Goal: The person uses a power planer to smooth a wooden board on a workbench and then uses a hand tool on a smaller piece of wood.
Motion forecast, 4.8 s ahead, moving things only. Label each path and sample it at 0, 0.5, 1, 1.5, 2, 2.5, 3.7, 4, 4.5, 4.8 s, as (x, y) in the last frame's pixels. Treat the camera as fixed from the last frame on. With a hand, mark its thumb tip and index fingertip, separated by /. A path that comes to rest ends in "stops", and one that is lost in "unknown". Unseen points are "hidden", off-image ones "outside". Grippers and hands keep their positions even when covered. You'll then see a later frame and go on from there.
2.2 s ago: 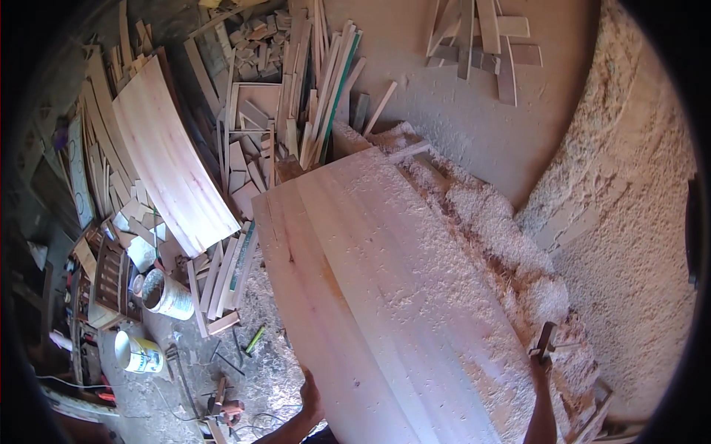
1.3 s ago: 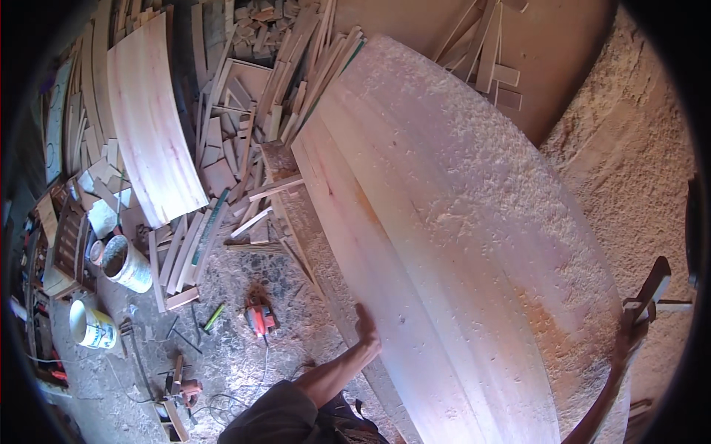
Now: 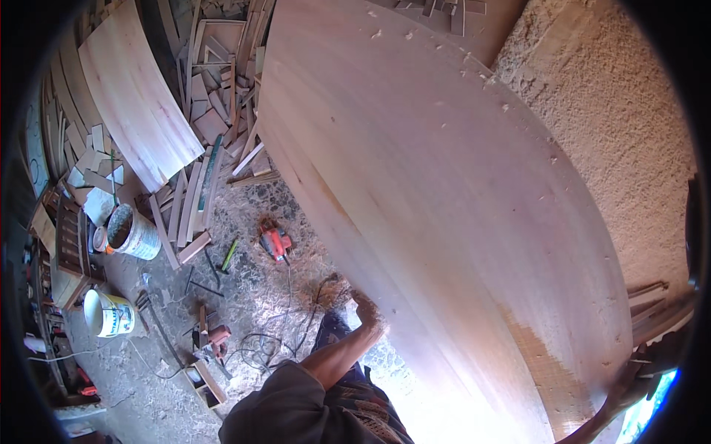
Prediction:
large wide wooden board: (450, 233) (422, 283) (411, 319) (395, 343) (404, 399) (400, 393) (416, 412) (418, 418) (417, 424) (428, 436)
wooden hand plane with long crossbar: (661, 357) (598, 404) (526, 414) (502, 438) (445, 425) (437, 423) outside outside outside outside
left hand: (390, 302)/(380, 290) (379, 352)/(374, 344) (384, 369)/(380, 362) (376, 361)/(379, 360) (363, 351)/(366, 354) (359, 357)/(359, 359) (399, 408)/(409, 404) (397, 407)/(407, 403) (396, 408)/(407, 404) (417, 434)/(427, 430)
right hand: (639, 359)/(648, 347) (573, 392)/(580, 396) (512, 397)/(514, 402) (499, 442)/(499, 429) (450, 416)/(459, 416) (444, 417)/(453, 417) outside outside outside outside

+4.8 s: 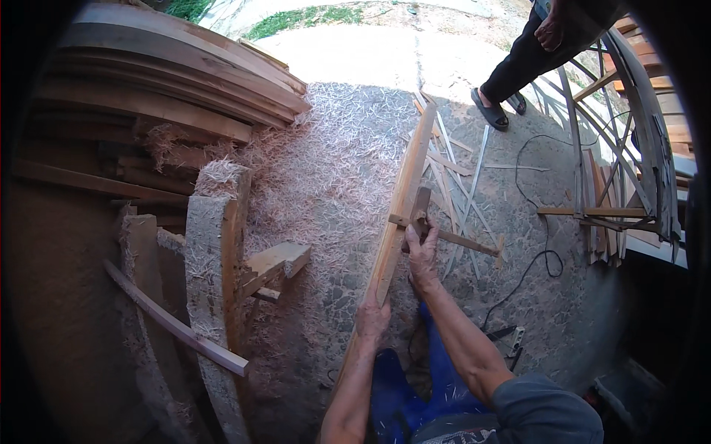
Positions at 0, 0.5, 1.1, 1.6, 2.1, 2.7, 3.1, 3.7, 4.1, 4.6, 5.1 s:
large wide wooden board: (384, 264) (392, 251) (402, 242) (400, 242) (404, 237) (399, 244) (401, 244) (398, 245) (400, 240) (401, 241) (397, 247)
wooden hand plane with long crossbar: (419, 220) (426, 219) (450, 158) (458, 128) (457, 132) (440, 115) (438, 121) (432, 120) (454, 142) (450, 150) (446, 140)
left hand: (387, 298)/(375, 279) (398, 286)/(386, 265) (404, 289)/(392, 267) (404, 291)/(393, 268) (405, 290)/(393, 268) (403, 291)/(392, 268) (405, 292)/(394, 270) (402, 292)/(391, 268) (402, 289)/(391, 268) (401, 287)/(391, 268) (397, 284)/(389, 265)
right hand: (409, 228)/(425, 212) (411, 222)/(430, 212) (433, 157)/(451, 156) (442, 128)/(458, 129) (441, 134)/(461, 130) (450, 134)/(446, 110) (449, 137)/(442, 110) (446, 137)/(437, 112) (440, 145)/(456, 143) (430, 151)/(448, 149) (429, 143)/(451, 140)

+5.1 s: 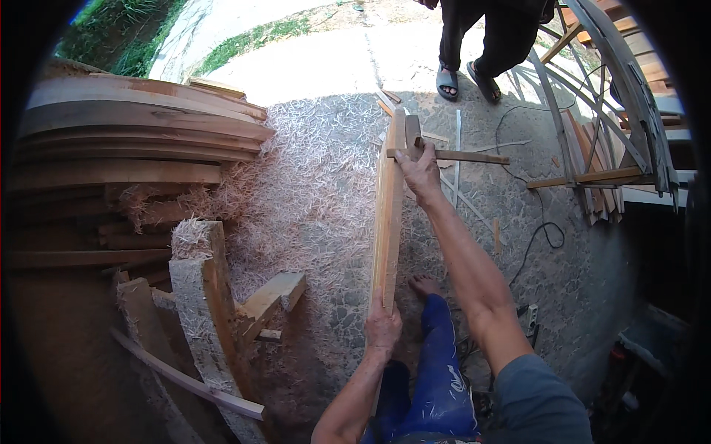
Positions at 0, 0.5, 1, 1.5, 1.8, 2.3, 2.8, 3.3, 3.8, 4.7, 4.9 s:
large wide wooden board: (386, 266) (386, 269) (386, 261) (386, 260) (387, 257) (384, 260) (385, 257) (385, 282) (377, 289) (381, 295) (378, 295)
wooden hand plane with long crossbar: (414, 144) (385, 128) (416, 167) (412, 141) (416, 127) (413, 170) (409, 110) (414, 217) (399, 289) (415, 202) (403, 284)
left hand: (394, 303)/(381, 287) (396, 305)/(379, 287) (396, 302)/(382, 287) (394, 307)/(381, 289) (395, 306)/(379, 288) (394, 305)/(380, 288) (393, 304)/(381, 290) (390, 344)/(373, 323) (385, 353)/(369, 329) stops
right hand: (396, 152)/(420, 143) (404, 140)/(390, 116) (400, 175)/(420, 165) (395, 147)/(418, 142) (395, 132)/(418, 128) (391, 174)/(414, 165) (390, 116)/(412, 112) (392, 227)/(421, 213) (378, 300)/(400, 285) (393, 212)/(418, 198) (381, 298)/(405, 283)

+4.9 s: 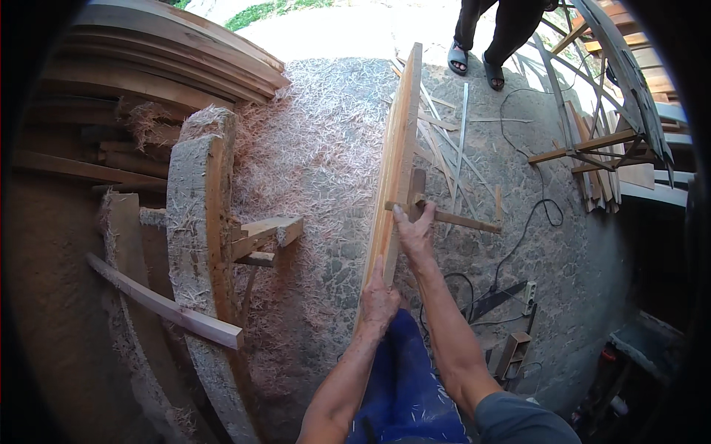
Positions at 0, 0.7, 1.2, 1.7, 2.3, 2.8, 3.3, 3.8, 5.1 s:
large wide wooden board: (388, 216) (389, 219) (378, 275) (378, 295) (376, 282) (376, 291) (373, 319) (370, 323) (366, 357)
wooden hand plane with long crossbar: (417, 200) (428, 128) (395, 315) (416, 259) (397, 306) (414, 251) (394, 347) (373, 397) (388, 372)
left hand: (390, 287)/(376, 256) (397, 287)/(380, 259) (371, 380)/(357, 359) (369, 383)/(359, 360) (367, 381)/(357, 360) (370, 381)/(359, 361) (361, 419)/(350, 405) (356, 419)/(347, 405) (363, 419)/(352, 405)
right hand: (394, 211)/(418, 202) (408, 130)/(430, 129) (375, 327)/(396, 312) (394, 266)/(416, 254) (375, 316)/(397, 302) (392, 262)/(415, 250) (375, 355)/(395, 341) (357, 402)/(376, 390) (370, 376)/(389, 363)

